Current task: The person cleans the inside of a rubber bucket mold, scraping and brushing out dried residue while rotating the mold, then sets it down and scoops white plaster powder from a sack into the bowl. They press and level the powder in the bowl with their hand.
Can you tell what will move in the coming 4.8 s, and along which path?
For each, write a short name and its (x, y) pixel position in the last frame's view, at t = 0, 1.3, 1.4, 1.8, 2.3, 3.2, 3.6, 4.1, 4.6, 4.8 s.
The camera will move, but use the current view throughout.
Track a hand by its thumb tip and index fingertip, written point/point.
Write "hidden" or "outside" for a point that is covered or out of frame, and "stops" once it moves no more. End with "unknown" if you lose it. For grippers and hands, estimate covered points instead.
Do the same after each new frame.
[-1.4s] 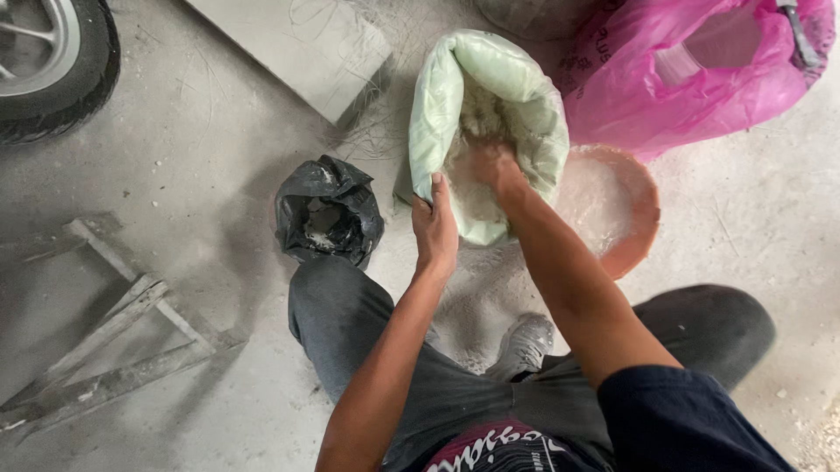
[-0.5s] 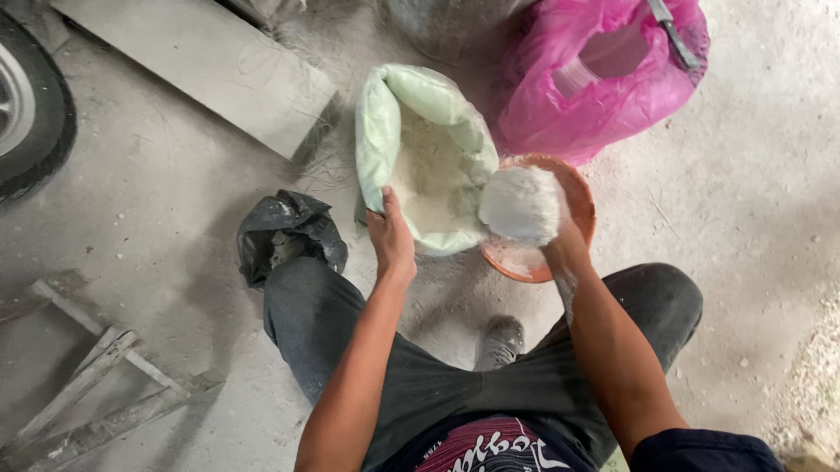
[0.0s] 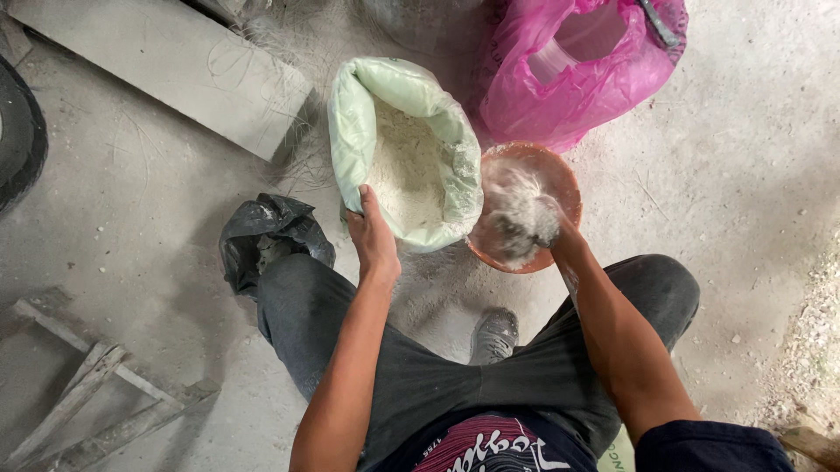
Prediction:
left hand: (363, 189)/(360, 187) (386, 188)/(397, 193) (383, 187)/(390, 189) (377, 189)/(378, 186) (374, 192)/(377, 189) (379, 191)/(383, 193) (367, 190)/(365, 190) (330, 172)/(334, 173) (362, 197)/(365, 192) (372, 201)/(375, 200)
right hand: (518, 200)/(510, 199) (465, 175)/(442, 176) (492, 172)/(469, 169) (517, 197)/(504, 193) (445, 162)/(434, 150) (433, 199)/(418, 196) (519, 187)/(504, 175) (515, 204)/(511, 192) (385, 175)/(377, 158) (387, 197)/(379, 181)

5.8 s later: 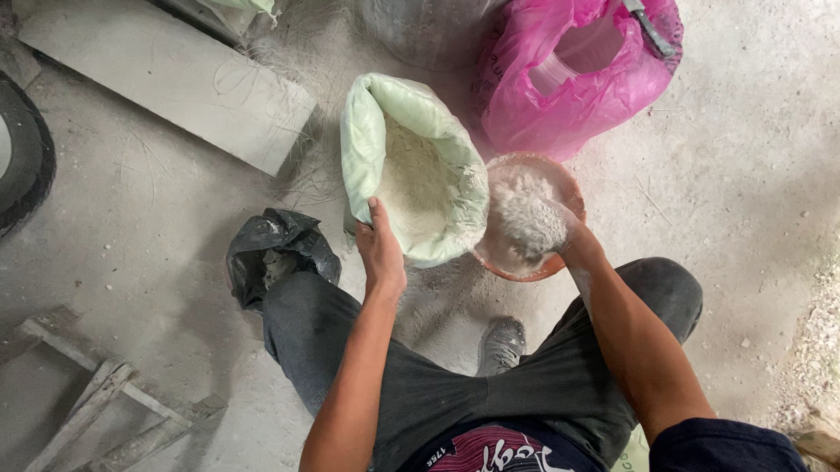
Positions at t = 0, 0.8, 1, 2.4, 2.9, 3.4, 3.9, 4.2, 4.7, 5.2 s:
black plastic bag: (282, 256) (282, 256) (282, 256) (282, 256) (282, 256) (282, 256) (325, 256) (345, 255) (341, 260) (335, 264)
left hand: (374, 202)/(377, 196) (374, 194)/(375, 185) (379, 209)/(382, 208) (382, 196)/(382, 193) (362, 192)/(341, 195) (371, 223)/(324, 210) (394, 223)/(359, 207) (386, 209)/(365, 194) (316, 277)/(290, 269) (296, 269)/(293, 272)
right hand: (531, 188)/(513, 189) (424, 183)/(421, 175) (378, 202)/(382, 197) (538, 203)/(534, 207) (526, 171)/(524, 176) (317, 238)/(306, 240) (336, 284)/(334, 277) (354, 278)/(353, 270) (360, 288)/(364, 286) (321, 267)/(323, 261)

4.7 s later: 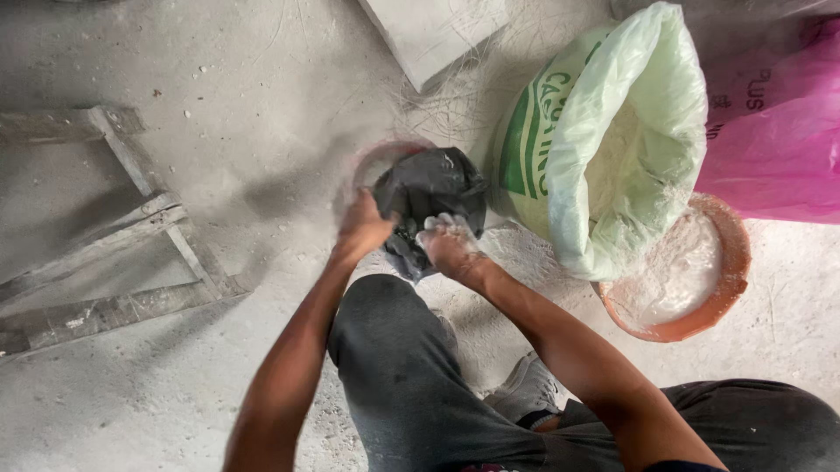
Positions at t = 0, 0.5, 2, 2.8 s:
orange rubber bowl: (671, 267) (671, 267) (641, 264) (712, 317)
black plastic bag: (430, 207) (423, 208) (431, 156) (431, 156)
left hand: (397, 212)/(370, 189) (383, 193)/(376, 194) (454, 231)/(451, 230) (606, 266)/(588, 262)
right hand: (428, 243)/(430, 242) (397, 201)/(399, 195) (655, 270)/(652, 280) (667, 318)/(663, 323)

